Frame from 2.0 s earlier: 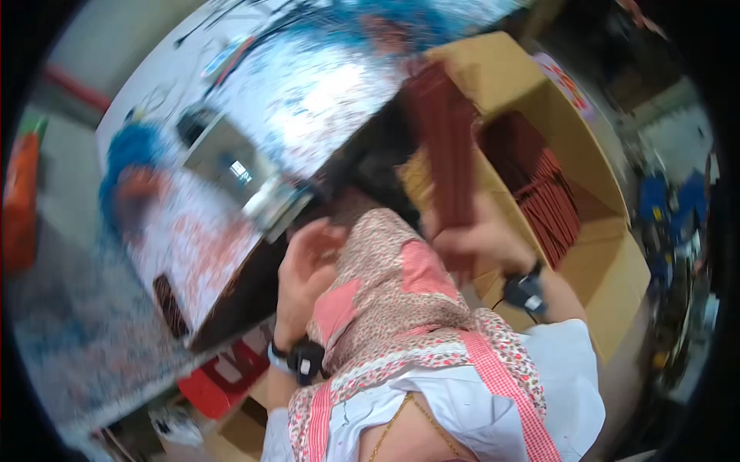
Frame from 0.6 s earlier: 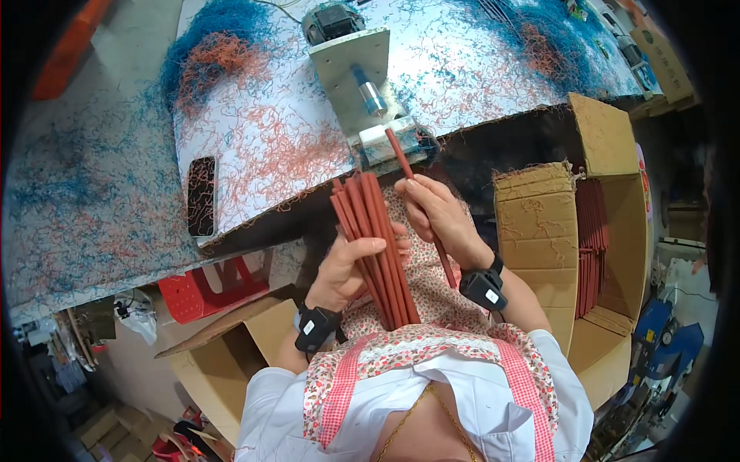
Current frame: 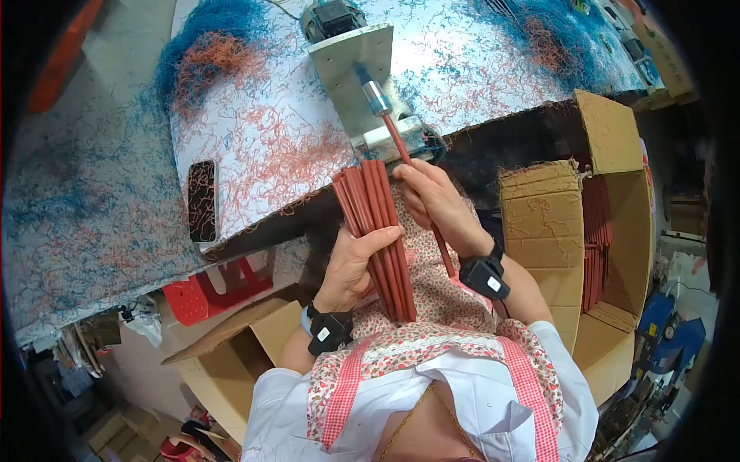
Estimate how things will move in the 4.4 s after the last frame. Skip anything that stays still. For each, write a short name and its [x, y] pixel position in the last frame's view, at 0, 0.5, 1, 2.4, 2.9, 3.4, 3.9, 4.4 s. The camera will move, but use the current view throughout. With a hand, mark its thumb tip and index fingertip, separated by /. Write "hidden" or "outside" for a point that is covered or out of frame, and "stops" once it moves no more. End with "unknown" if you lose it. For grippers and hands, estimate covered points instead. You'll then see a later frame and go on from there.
bundle of red tubes: [377, 237] [382, 218] [379, 235] [404, 238] [400, 208] [399, 244] [396, 207] [403, 243]
left hand: [394, 228]/[389, 211] [402, 205]/[399, 194] [399, 229]/[391, 213] [416, 241]/[414, 217] [407, 194]/[406, 187] [409, 239]/[407, 220] [403, 187]/[401, 178] [411, 238]/[411, 226]
right hand: [405, 171]/[396, 182] [417, 211]/[414, 198] [419, 213]/[409, 206] [424, 226]/[420, 204] [418, 237]/[415, 217] [429, 232]/[422, 217] [419, 239]/[418, 209] [425, 221]/[422, 212]

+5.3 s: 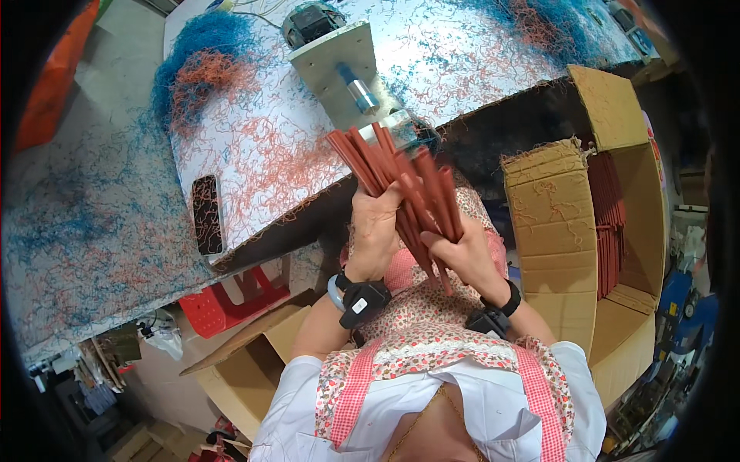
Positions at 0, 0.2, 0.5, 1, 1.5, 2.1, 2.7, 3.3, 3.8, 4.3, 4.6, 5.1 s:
bundle of red tubes: [410, 208] [397, 221] [397, 234] [414, 210] [401, 226] [430, 203] [442, 193] [438, 201] [431, 198] [427, 206] [428, 193] [431, 195]
left hand: [403, 179]/[403, 170] [405, 202]/[406, 192] [407, 230]/[410, 218] [405, 187]/[409, 179] [395, 212]/[396, 204] [413, 181]/[417, 178] [401, 222]/[404, 215] [415, 186]/[419, 184] [412, 176]/[412, 173] [408, 176]/[414, 169] [407, 161]/[415, 155] [405, 167]/[411, 159]
right hand: [425, 236]/[423, 209] [425, 210]/[416, 199] [429, 220]/[429, 215] [426, 240]/[422, 205] [429, 228]/[423, 208] [435, 231]/[429, 207] [431, 225]/[430, 214] [437, 238]/[433, 221] [431, 235]/[424, 207] [430, 246]/[425, 211] [432, 232]/[429, 215] [433, 231]/[426, 213]

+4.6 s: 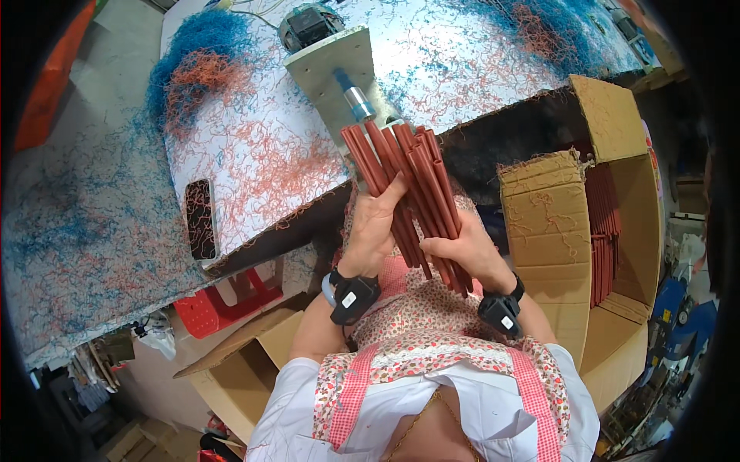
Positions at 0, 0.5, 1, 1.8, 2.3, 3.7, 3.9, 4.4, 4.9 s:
bundle of red tubes: [423, 206] [426, 208] [429, 216] [446, 226] [445, 221] [447, 214] [453, 226] [442, 222] [442, 217]
left hand: [403, 172]/[411, 165] [401, 179]/[407, 170] [406, 186]/[413, 177] [413, 186]/[424, 185] [411, 185]/[422, 188] [406, 173]/[419, 177] [410, 186]/[422, 189] [391, 170]/[416, 187] [399, 165]/[417, 177]
right hand: [426, 246]/[424, 227] [427, 244]/[421, 225] [428, 253]/[427, 238] [436, 266]/[435, 226] [438, 262]/[437, 212] [439, 258]/[436, 223] [442, 271]/[441, 229] [428, 270]/[428, 225] [435, 262]/[430, 222]

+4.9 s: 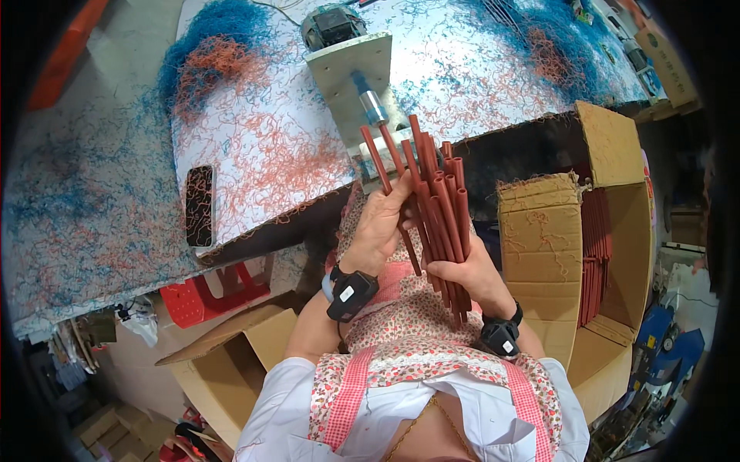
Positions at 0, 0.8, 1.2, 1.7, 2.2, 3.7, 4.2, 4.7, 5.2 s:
bundle of red tubes: [442, 225] [454, 222] [457, 246] [460, 258] [410, 251] [374, 255] [376, 256] [386, 225] [383, 258]
left hand: [405, 172]/[421, 185] [409, 186]/[424, 195] [438, 263]/[443, 252] [446, 275]/[448, 266] [353, 239]/[336, 204] [386, 233]/[383, 211] [395, 251]/[395, 232] [401, 210]/[397, 195] [394, 255]/[396, 237]
right hand: [432, 269]/[429, 229] [437, 266]/[437, 238] [442, 281]/[447, 254] [446, 291]/[449, 262] [441, 274]/[436, 252] [412, 216]/[400, 217] [419, 212]/[401, 217] [422, 234]/[414, 227] [414, 208]/[401, 205]

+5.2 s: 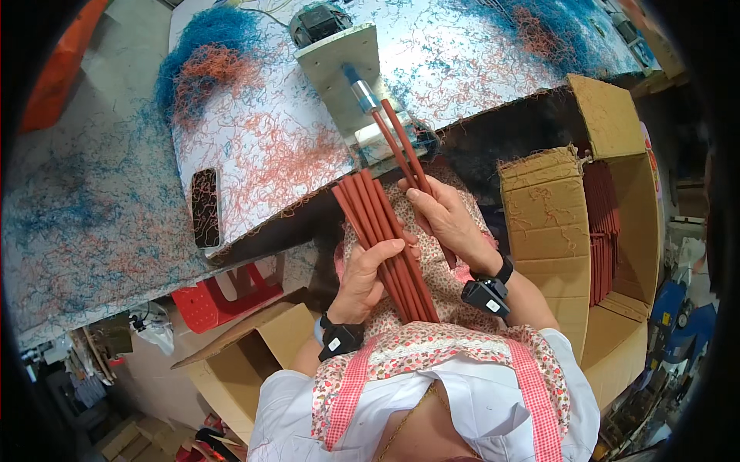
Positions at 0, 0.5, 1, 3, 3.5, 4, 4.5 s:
bundle of red tubes: [387, 243] [379, 218] [393, 242] [398, 241] [386, 220] [389, 212] [384, 204]
left hand: [397, 239]/[399, 222] [399, 205]/[393, 190] [405, 229]/[402, 214] [404, 226]/[407, 212] [392, 200]/[390, 189] [391, 186]/[393, 179] [378, 180]/[382, 174]
right hand: [412, 190]/[401, 189] [416, 195]/[404, 192] [413, 197]/[408, 178] [416, 215]/[412, 193] [421, 212]/[412, 202] [427, 212]/[416, 186] [419, 215]/[416, 196]

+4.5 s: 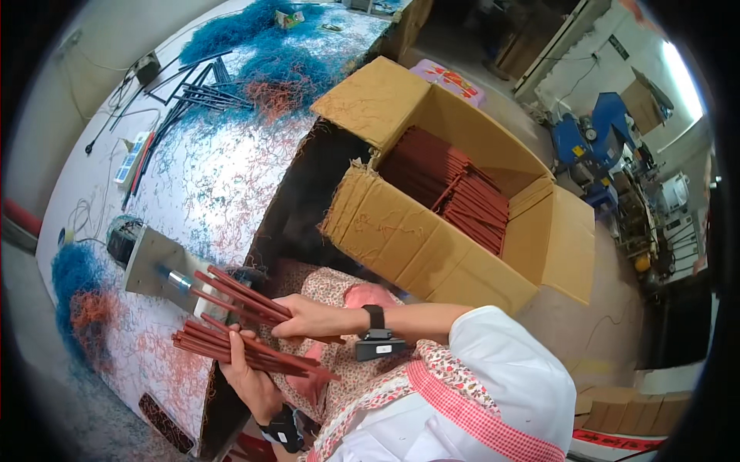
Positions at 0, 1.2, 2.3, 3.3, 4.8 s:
bundle of red tubes: [249, 346] [262, 334] [261, 325] [273, 313] [273, 311]
left hand: [232, 333]/[234, 326] [235, 323]/[238, 312] [243, 311]/[247, 302] [241, 309]/[252, 306] [237, 309]/[252, 305]
right hand: [270, 337]/[262, 324] [296, 351]/[283, 333] [289, 330]/[281, 321] [289, 335]/[277, 322] [303, 347]/[282, 326]

